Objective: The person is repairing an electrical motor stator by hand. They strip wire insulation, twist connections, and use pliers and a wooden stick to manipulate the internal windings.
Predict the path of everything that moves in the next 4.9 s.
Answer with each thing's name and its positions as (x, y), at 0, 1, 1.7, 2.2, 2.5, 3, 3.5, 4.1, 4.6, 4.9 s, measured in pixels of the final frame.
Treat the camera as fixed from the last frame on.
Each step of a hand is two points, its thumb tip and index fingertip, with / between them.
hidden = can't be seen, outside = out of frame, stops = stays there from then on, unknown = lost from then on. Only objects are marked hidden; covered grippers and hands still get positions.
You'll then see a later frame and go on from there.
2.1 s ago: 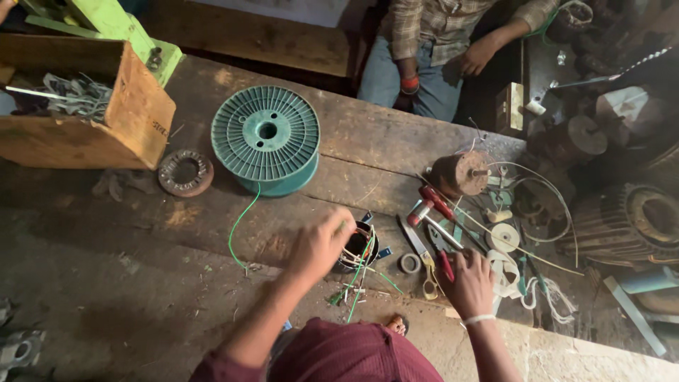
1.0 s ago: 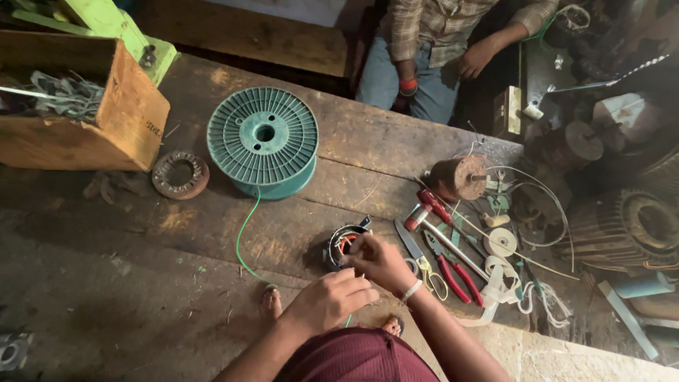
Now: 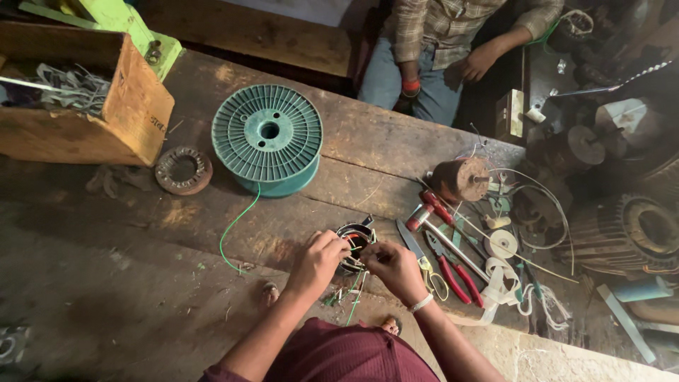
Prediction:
right hand: (366, 261)/(365, 254) (357, 252)/(356, 244) (357, 244)/(356, 236) (358, 247)/(357, 239) (358, 252)/(356, 241) (360, 248)/(356, 240) (379, 242)/(379, 228) (360, 243)/(363, 242) (361, 251)/(360, 239) (359, 242)/(364, 242)

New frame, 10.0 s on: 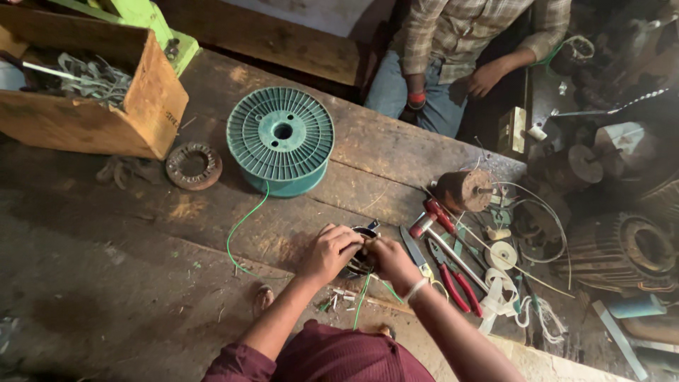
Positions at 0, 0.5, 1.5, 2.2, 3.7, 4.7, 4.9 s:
red-handled pliers: (448, 275) (448, 275) (448, 275) (448, 275) (397, 281) (394, 274) (388, 289)
right hand: (367, 245)/(361, 245) (368, 247)/(369, 249) (367, 248)/(368, 248) (369, 254)/(370, 242) (402, 304)/(410, 301) (397, 302)/(402, 271) (383, 317)/(389, 283)

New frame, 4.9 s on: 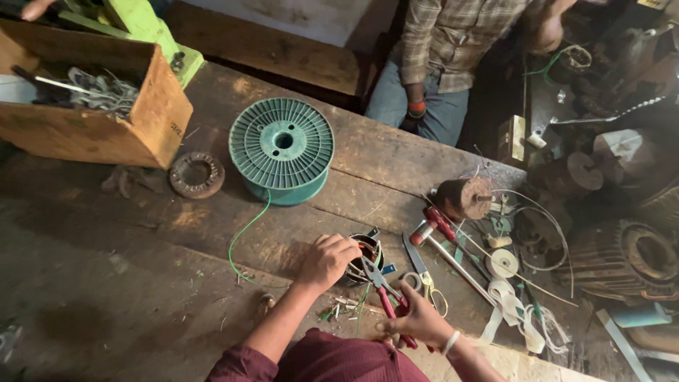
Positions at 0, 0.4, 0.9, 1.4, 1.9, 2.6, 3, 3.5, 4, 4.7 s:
red-handled pliers: (385, 292) (404, 307) (456, 283) (459, 281) (459, 281) (459, 281) (459, 281) (456, 283) (395, 306) (384, 291)
small black motor stator: (362, 260) (360, 261) (358, 259) (365, 259) (363, 250) (365, 243) (363, 253) stops
long green wire: (233, 240) (233, 240) (233, 240) (285, 251) (309, 238) (301, 241) (299, 238) (291, 243) (295, 241) (295, 239)
left hand: (349, 254)/(357, 252) (356, 256)/(358, 247) (331, 279)/(325, 268) (357, 260)/(368, 251) (358, 274)/(353, 267) (369, 263)/(365, 260) (365, 306)/(362, 300) (356, 284)/(353, 279) (363, 270)/(357, 265) (363, 273)/(355, 268)
right hand: (382, 320)/(388, 286) (407, 316)/(401, 306) (445, 293)/(453, 282) (365, 300)/(365, 290) (395, 288)/(392, 283) (370, 313)/(368, 310) (372, 303)/(377, 295) (453, 305)/(466, 292) (395, 333)/(390, 312) (377, 311)/(380, 301)

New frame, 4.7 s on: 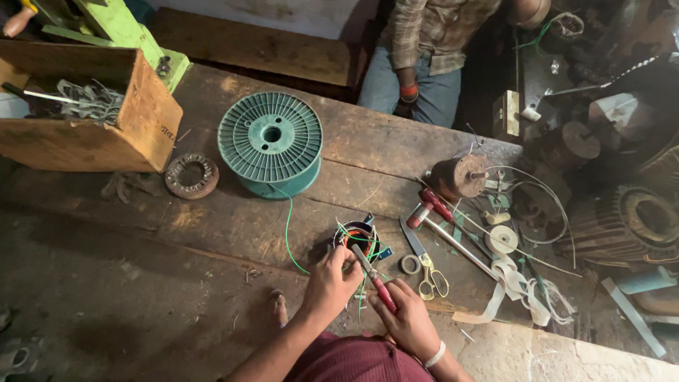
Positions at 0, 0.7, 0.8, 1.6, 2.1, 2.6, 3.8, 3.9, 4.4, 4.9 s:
red-handled pliers: (377, 281) (467, 310) (459, 282) (448, 253) stops
long green wire: (287, 236) (254, 223) stops
long cream insulation sleeve: (504, 243) (504, 243) (504, 243) (504, 243) (504, 243) (504, 243) (469, 210) (464, 204) (424, 277) (401, 277)
left hand: (358, 265)/(350, 260) (304, 247)/(303, 236) (325, 248)/(330, 237) (357, 247)/(363, 243) (357, 254)/(366, 253) (360, 253)/(369, 252) (360, 276)/(357, 268) (366, 282)/(362, 272) (381, 284)/(374, 275) (367, 307)/(363, 300)
right hand: (374, 302)/(377, 291) (463, 320)/(470, 317) (459, 301)/(469, 295) (367, 276)/(376, 267) (380, 274)/(378, 272) (375, 283)/(371, 273) (463, 219)/(463, 204) (470, 218)/(466, 205) (434, 291)/(434, 279) (407, 292)/(407, 277)

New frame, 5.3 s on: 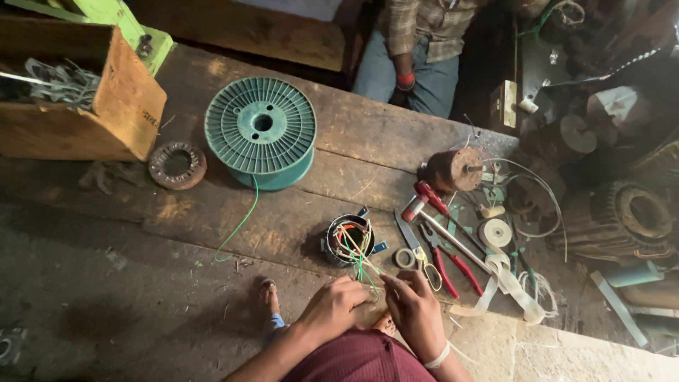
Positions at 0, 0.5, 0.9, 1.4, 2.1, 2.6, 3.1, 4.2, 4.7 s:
brass-handled scissors: (417, 251) (417, 251) (418, 257) (423, 274) (427, 264) (434, 248) stops
long cream insulation sleeve: (382, 275) (403, 289) (444, 221) (449, 220) (457, 205) (448, 196) stops
thin wooden stick: hidden hidden hidden hidden hidden (463, 237) (489, 248) (477, 244) (442, 270)
left hand: (370, 308)/(371, 301) (388, 283)/(387, 278) (389, 235)/(384, 234) (402, 224)/(398, 223) (410, 224)/(404, 223) (385, 295)/(399, 291) (372, 281)/(384, 278) (385, 277)/(372, 271) (380, 260)/(374, 258)
right hand: (389, 294)/(385, 278) (404, 303)/(412, 294) (420, 290)/(429, 281) (423, 296)/(422, 298) (416, 290)/(429, 294) (432, 283)/(424, 282) (446, 277)/(440, 267) (418, 264)/(417, 253) (398, 267)/(398, 258)

